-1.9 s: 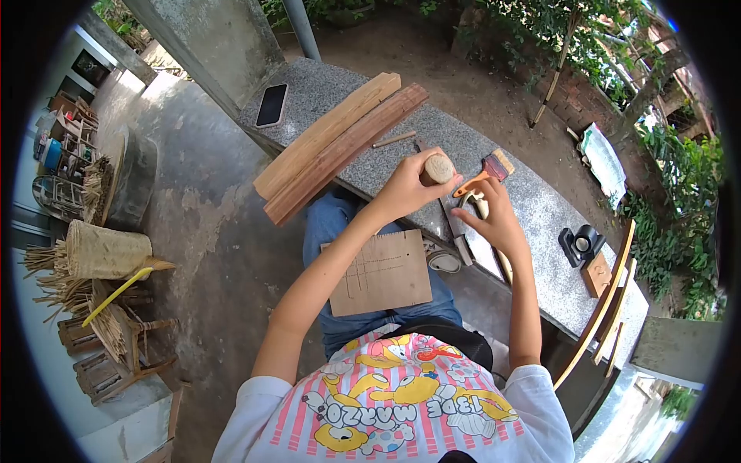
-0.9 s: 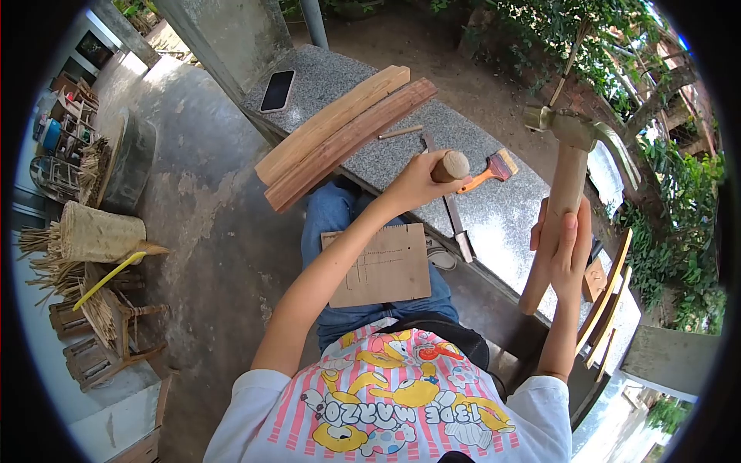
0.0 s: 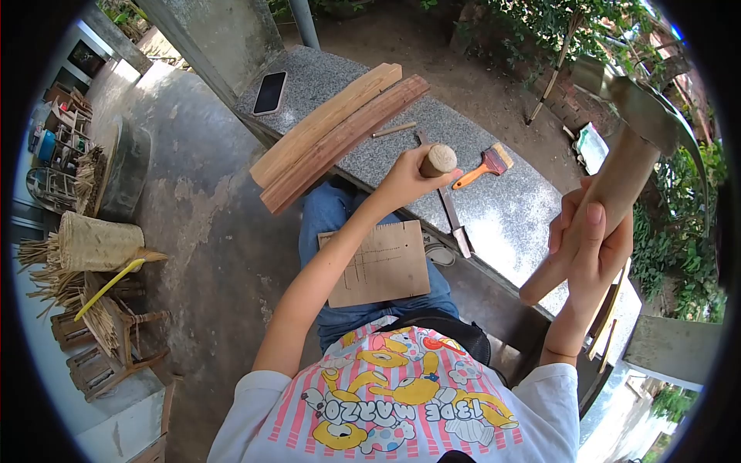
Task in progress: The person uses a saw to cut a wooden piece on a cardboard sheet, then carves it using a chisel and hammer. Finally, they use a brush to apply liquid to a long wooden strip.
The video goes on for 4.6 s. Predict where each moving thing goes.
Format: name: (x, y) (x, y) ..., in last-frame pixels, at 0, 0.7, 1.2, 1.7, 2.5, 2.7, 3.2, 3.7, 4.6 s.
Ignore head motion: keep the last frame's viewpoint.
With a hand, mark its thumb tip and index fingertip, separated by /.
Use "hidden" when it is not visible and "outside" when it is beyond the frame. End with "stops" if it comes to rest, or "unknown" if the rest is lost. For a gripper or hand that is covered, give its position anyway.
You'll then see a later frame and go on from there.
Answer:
wooden-handled chisel: (438, 162) (434, 168) (435, 168) (432, 163) (427, 150) (427, 150) (427, 150) (431, 152) (418, 142)
claw hammer with wooden handle: (611, 191) (495, 213) (495, 219) (492, 212) (536, 182) (499, 193) (513, 188) (531, 178) (506, 179)
left hand: (460, 176)/(450, 169) (461, 180)/(451, 174) (464, 182)/(455, 175) (458, 179)/(451, 172) (449, 168)/(442, 162) (449, 168)/(442, 162) (448, 171)/(442, 163) (451, 172)/(444, 164) (440, 163)/(435, 155)
right hand: (590, 201)/(583, 187) (483, 229)/(495, 222) (480, 238)/(495, 227) (475, 227)/(491, 221) (509, 195)/(515, 196) (482, 204)/(495, 202) (498, 199)/(508, 208) (517, 187)/(519, 199) (492, 192)/(505, 203)

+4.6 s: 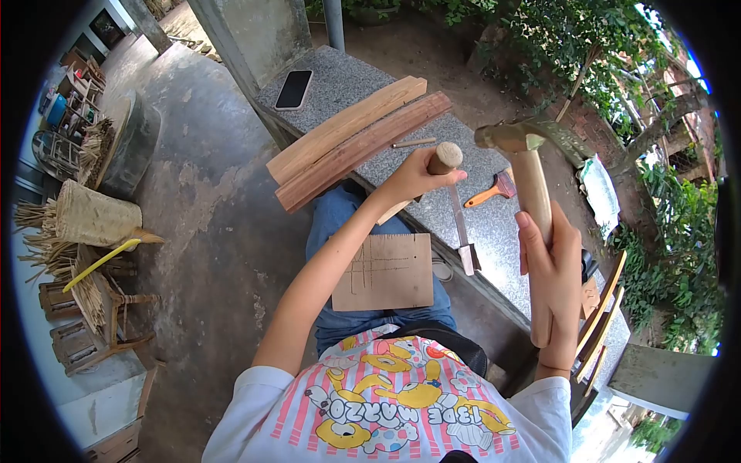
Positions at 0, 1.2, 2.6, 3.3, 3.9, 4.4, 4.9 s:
wooden-handled chisel: (445, 160) (456, 170) (397, 160) (404, 163) (386, 195) stops
claw hammer with wooden handle: (534, 206) (520, 214) (453, 228) (454, 231) stops
left hand: (463, 182)/(458, 174) (472, 191)/(466, 185) (423, 164)/(411, 175) (431, 157)/(421, 167) (382, 187)/(373, 191) (386, 190)/(377, 195) (410, 187)/(397, 190)
right hand: (516, 216)/(524, 227) (502, 222)/(511, 227) (444, 230)/(456, 243) stops

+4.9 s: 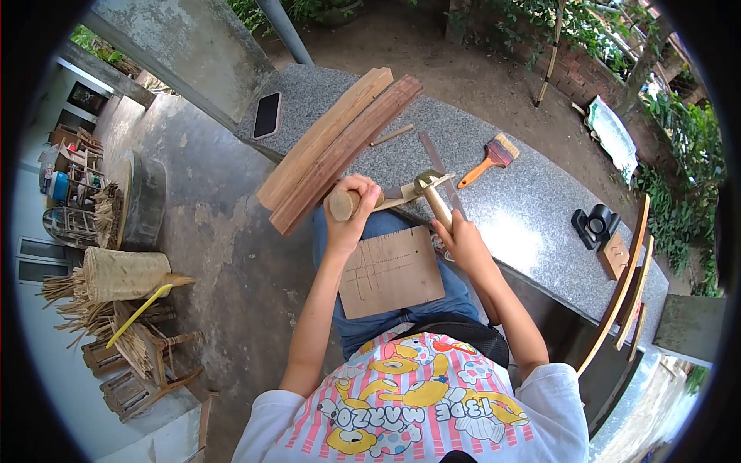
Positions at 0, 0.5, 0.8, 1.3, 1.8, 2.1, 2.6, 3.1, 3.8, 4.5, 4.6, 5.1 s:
wooden-handled chisel: (357, 201) (408, 160) (409, 161) (412, 161) (415, 163) (419, 164) (409, 156) (408, 157) (368, 176) (353, 191) (355, 191) (418, 162)
claw hammer with wooden handle: (446, 222) (446, 222) (448, 218) (477, 201) (479, 204) (539, 171) (522, 174) (493, 185) (487, 272) (519, 252) (521, 251) (513, 218)
left hand: (376, 189)/(364, 195) (442, 165)/(420, 167) (440, 167)/(422, 168) (438, 172)/(429, 167) (437, 175)/(424, 170) (441, 176)/(426, 173) (433, 168)/(421, 168) (434, 169)/(422, 170) (400, 174)/(386, 179) (380, 184)/(368, 189) (385, 182)/(372, 188) (439, 168)/(427, 168)
right hand: (434, 222)/(452, 229) (434, 221)/(451, 232) (437, 219)/(453, 231) (460, 210)/(481, 211) (460, 215)/(482, 217) (508, 194)/(510, 192) (491, 191)/(497, 194) (471, 200)/(486, 199) (481, 275)/(489, 287) (512, 248)/(510, 261) (514, 247)/(513, 260) (498, 231)/(505, 241)

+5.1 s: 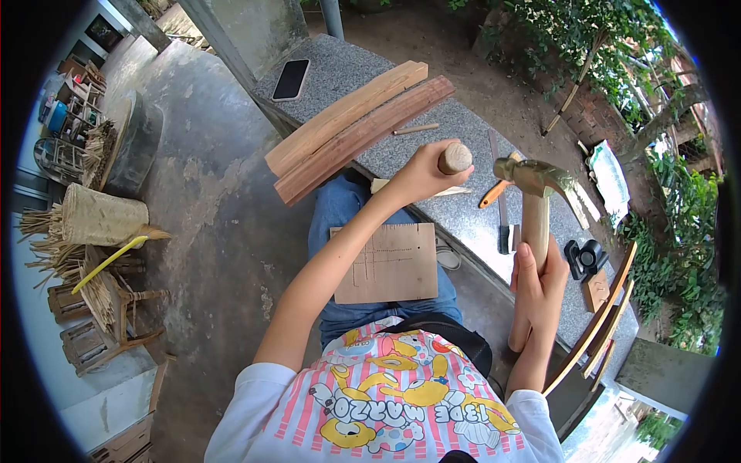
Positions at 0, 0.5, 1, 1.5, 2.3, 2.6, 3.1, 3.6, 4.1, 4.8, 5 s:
wooden-handled chisel: (453, 161) (453, 159) (452, 157) (452, 153) (427, 150) (430, 157) (462, 214) (473, 208) (509, 231) (468, 194) (466, 192)
claw hammer with wooden handle: (535, 234) (576, 205) (580, 194) (515, 210) (544, 248) (539, 243) (538, 256) stops
left hand: (472, 172)/(460, 169) (474, 173)/(463, 169) (472, 169)/(460, 168) (472, 168)/(464, 164) (454, 158)/(440, 159) (457, 169)/(442, 168) (462, 214)/(462, 196) (408, 208)/(397, 192) (405, 193)/(408, 179) (408, 205)/(422, 187) (407, 206)/(422, 187)
right hand: (521, 242)/(522, 253) (556, 215)/(554, 216) (548, 199)/(543, 204) (499, 216)/(513, 221) (536, 252)/(551, 236) (532, 245)/(547, 231) (446, 236)/(471, 187) (487, 203)/(487, 201) (527, 232)/(529, 230) (474, 192)/(474, 188) (473, 190)/(474, 186)

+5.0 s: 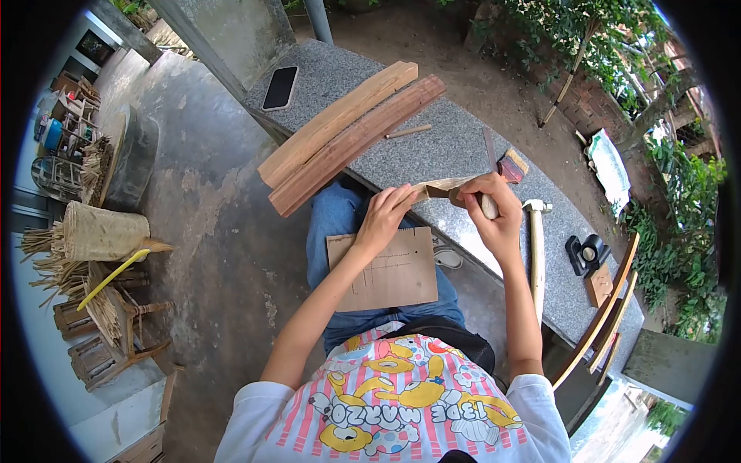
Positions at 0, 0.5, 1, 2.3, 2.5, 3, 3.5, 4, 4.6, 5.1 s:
wooden-handled chisel: (460, 198) (454, 196) (451, 196) (474, 191) (453, 194) (457, 188) (475, 198) (467, 188) (455, 180) (381, 164)
claw hammer with wooden handle: (537, 255) (537, 255) (537, 255) (537, 255) (538, 226) (540, 238) (549, 251) (575, 245) (584, 250) (532, 265)
small pointed pale wood piece: (433, 186) (429, 186) (428, 186) (393, 190) (393, 190) (393, 190) (393, 190) (393, 190) (393, 190) (418, 162)
left hand: (403, 211)/(416, 191) (404, 209)/(416, 190) (403, 209)/(415, 191) (497, 205)/(500, 178) (485, 212)/(468, 192) (482, 194)/(465, 191) (482, 200)/(473, 192) (477, 191)/(465, 185) (465, 178)/(451, 178) (396, 169)/(383, 158)
right hand: (467, 195)/(467, 192) (458, 196)/(459, 191) (454, 196)/(456, 190) (461, 214)/(486, 174) (530, 220)/(542, 212) (535, 243)/(544, 248) (530, 267)/(525, 258) (544, 254)/(553, 256) (552, 260)/(560, 262) (514, 270)/(520, 276)

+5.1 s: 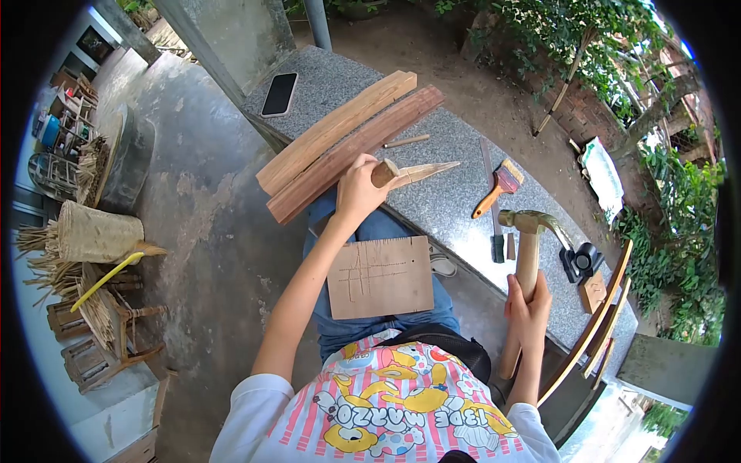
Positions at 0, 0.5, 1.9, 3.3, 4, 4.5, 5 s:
wooden-handled chisel: (380, 174) (393, 200) (401, 180) (441, 185) (454, 174) (450, 166) (448, 163)
claw hammer with wooden handle: (527, 273) (520, 285) (498, 260) (467, 240) (578, 212) (554, 207) (521, 217)
small pointed pale wood piece: (417, 172) (426, 203) (432, 211) stops
left hand: (394, 179)/(382, 168) (400, 209)/(396, 195) (404, 163)/(401, 172) (465, 190)/(451, 196) (475, 189)/(463, 191) (473, 180)/(460, 183) (470, 179)/(457, 181)
right hand: (510, 279)/(516, 284) (502, 289)/(511, 289) (481, 264)/(491, 268) (453, 242)/(465, 242) (546, 218)/(550, 219) (530, 215)/(540, 208) (500, 219)/(517, 215)

